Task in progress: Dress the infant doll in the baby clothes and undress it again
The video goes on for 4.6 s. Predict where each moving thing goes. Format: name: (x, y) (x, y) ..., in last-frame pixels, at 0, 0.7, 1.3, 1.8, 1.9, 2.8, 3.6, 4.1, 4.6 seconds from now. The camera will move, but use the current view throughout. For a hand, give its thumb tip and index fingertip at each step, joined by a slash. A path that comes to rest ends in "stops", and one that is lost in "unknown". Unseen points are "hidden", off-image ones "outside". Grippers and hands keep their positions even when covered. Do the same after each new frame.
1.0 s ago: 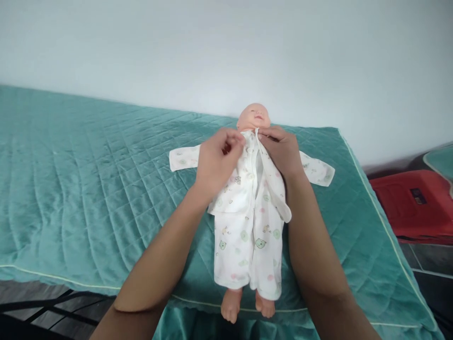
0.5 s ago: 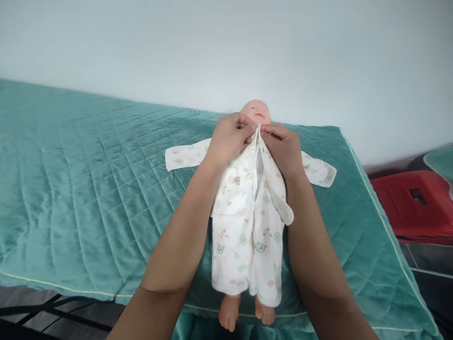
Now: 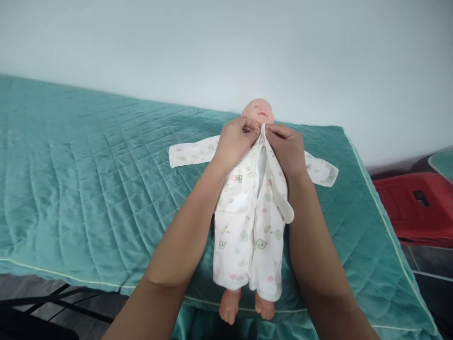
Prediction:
left hand: (258, 132)/(258, 132) (261, 133)/(258, 129) (257, 138)/(259, 131) (255, 136)/(264, 135) (255, 135)/(263, 135) (258, 157)/(256, 158) (263, 156)/(262, 155) (264, 157)/(257, 156) (263, 158)/(259, 153)
right hand: (265, 132)/(260, 129) (261, 138)/(260, 136) (261, 140)/(261, 134) (268, 138)/(264, 136) (271, 139)/(263, 139) (266, 162)/(267, 162) (268, 158)/(268, 156) (258, 164)/(261, 156) (257, 167)/(260, 155)

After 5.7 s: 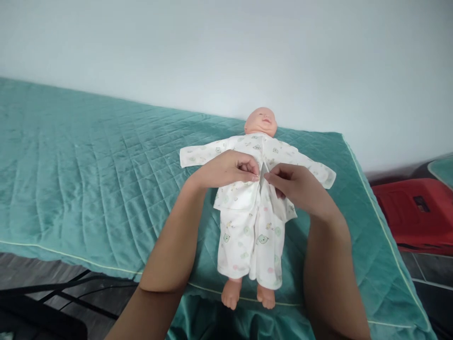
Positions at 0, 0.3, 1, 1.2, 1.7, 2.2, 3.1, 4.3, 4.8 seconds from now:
left hand: (260, 179)/(257, 181) (265, 179)/(263, 178) (267, 180)/(260, 183) (264, 185)/(262, 183) (254, 188)/(262, 184) (256, 185)/(264, 179) (251, 187)/(259, 184) stops
right hand: (264, 175)/(277, 190) (261, 170)/(268, 185) (267, 163)/(270, 177) (267, 163)/(270, 177) (266, 163)/(269, 178) (268, 164)/(269, 179) (267, 163)/(268, 179) (266, 164)/(268, 179) (259, 178)/(265, 176)

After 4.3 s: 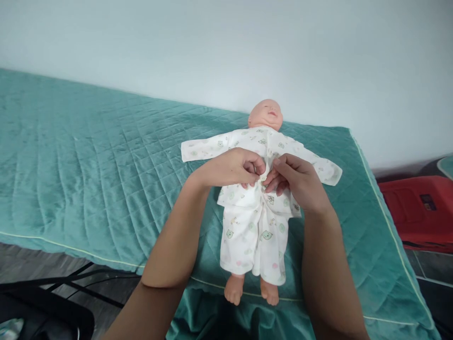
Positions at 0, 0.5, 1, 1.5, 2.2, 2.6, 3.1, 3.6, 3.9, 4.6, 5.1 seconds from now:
left hand: (253, 181)/(262, 178) (255, 182)/(267, 170) (253, 190)/(268, 179) (261, 180)/(269, 176) (266, 177)/(261, 181) (265, 177)/(262, 181) (265, 175)/(264, 178) (259, 177)/(260, 176) (260, 179)/(258, 181) (256, 148)/(259, 150) (262, 158)/(264, 155)
right hand: (272, 159)/(273, 175) (264, 173)/(269, 172) (267, 166)/(272, 171) (278, 162)/(279, 169) (276, 158)/(279, 163) (274, 158)/(278, 163) (276, 159)/(279, 163) (277, 157)/(280, 163) (275, 158)/(279, 164) (294, 149)/(294, 155) (276, 158)/(276, 152)

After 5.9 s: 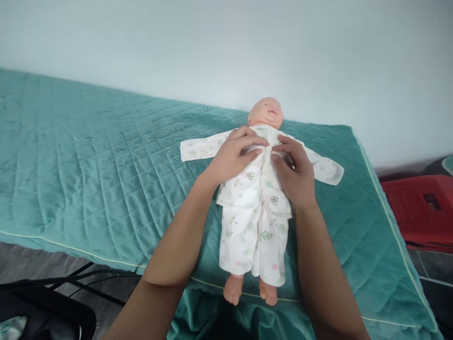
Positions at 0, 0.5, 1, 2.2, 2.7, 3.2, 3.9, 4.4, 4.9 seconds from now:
left hand: (261, 151)/(269, 146) (262, 142)/(276, 136) (268, 147)/(273, 130) (268, 148)/(274, 131) (268, 148)/(274, 131) (267, 149)/(276, 136) (267, 141)/(271, 131) (258, 134)/(271, 132) (257, 134)/(267, 135)
right hand: (275, 158)/(273, 151) (275, 157)/(273, 143) (270, 153)/(269, 134) (276, 147)/(273, 136) (274, 147)/(270, 137) (274, 148)/(272, 138) (274, 149)/(272, 136) (271, 148)/(270, 133) (273, 148)/(273, 138)

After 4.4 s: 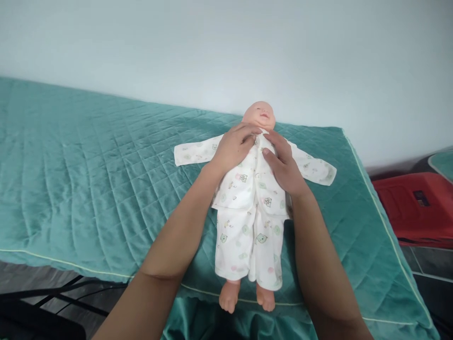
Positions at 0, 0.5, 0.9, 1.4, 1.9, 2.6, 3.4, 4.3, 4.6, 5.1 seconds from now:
left hand: (251, 137)/(263, 135) (250, 137)/(260, 137) (249, 140)/(260, 138) (248, 141)/(258, 139) (248, 140)/(259, 137) (250, 144)/(259, 136) (261, 132)/(255, 143) (255, 133)/(262, 129) (215, 159)/(218, 144) (181, 163)/(184, 146)
right hand: (264, 151)/(262, 136) (266, 151)/(265, 140) (265, 151)/(263, 141) (264, 149)/(262, 141) (261, 147)/(261, 140) (263, 147)/(265, 140) (261, 146)/(267, 139) (262, 148)/(259, 133) (285, 164)/(285, 147) (325, 176)/(332, 165)

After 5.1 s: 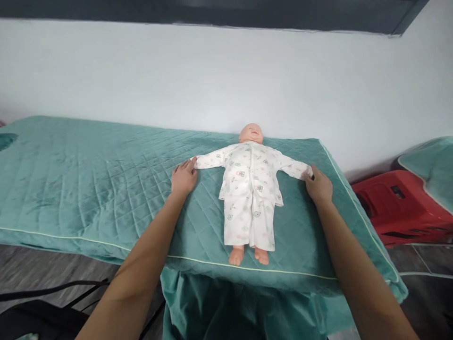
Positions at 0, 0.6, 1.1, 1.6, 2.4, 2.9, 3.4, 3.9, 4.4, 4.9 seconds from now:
left hand: (195, 169)/(196, 157) (190, 168)/(192, 159) (190, 169)/(191, 161) (190, 169)/(193, 159) (221, 198)/(220, 188) (221, 200)/(224, 198) (227, 248)/(227, 244) (222, 252)/(223, 253) (253, 247)/(258, 241) (251, 253)/(255, 251)
right hand: (306, 174)/(311, 166) (310, 167)/(312, 158) (315, 169)/(318, 161) (294, 170)/(297, 159) (280, 207)/(279, 192) (279, 228)/(281, 212) (249, 246)/(245, 242) (252, 259)/(245, 254) (273, 247)/(272, 239) (277, 256)/(273, 253)

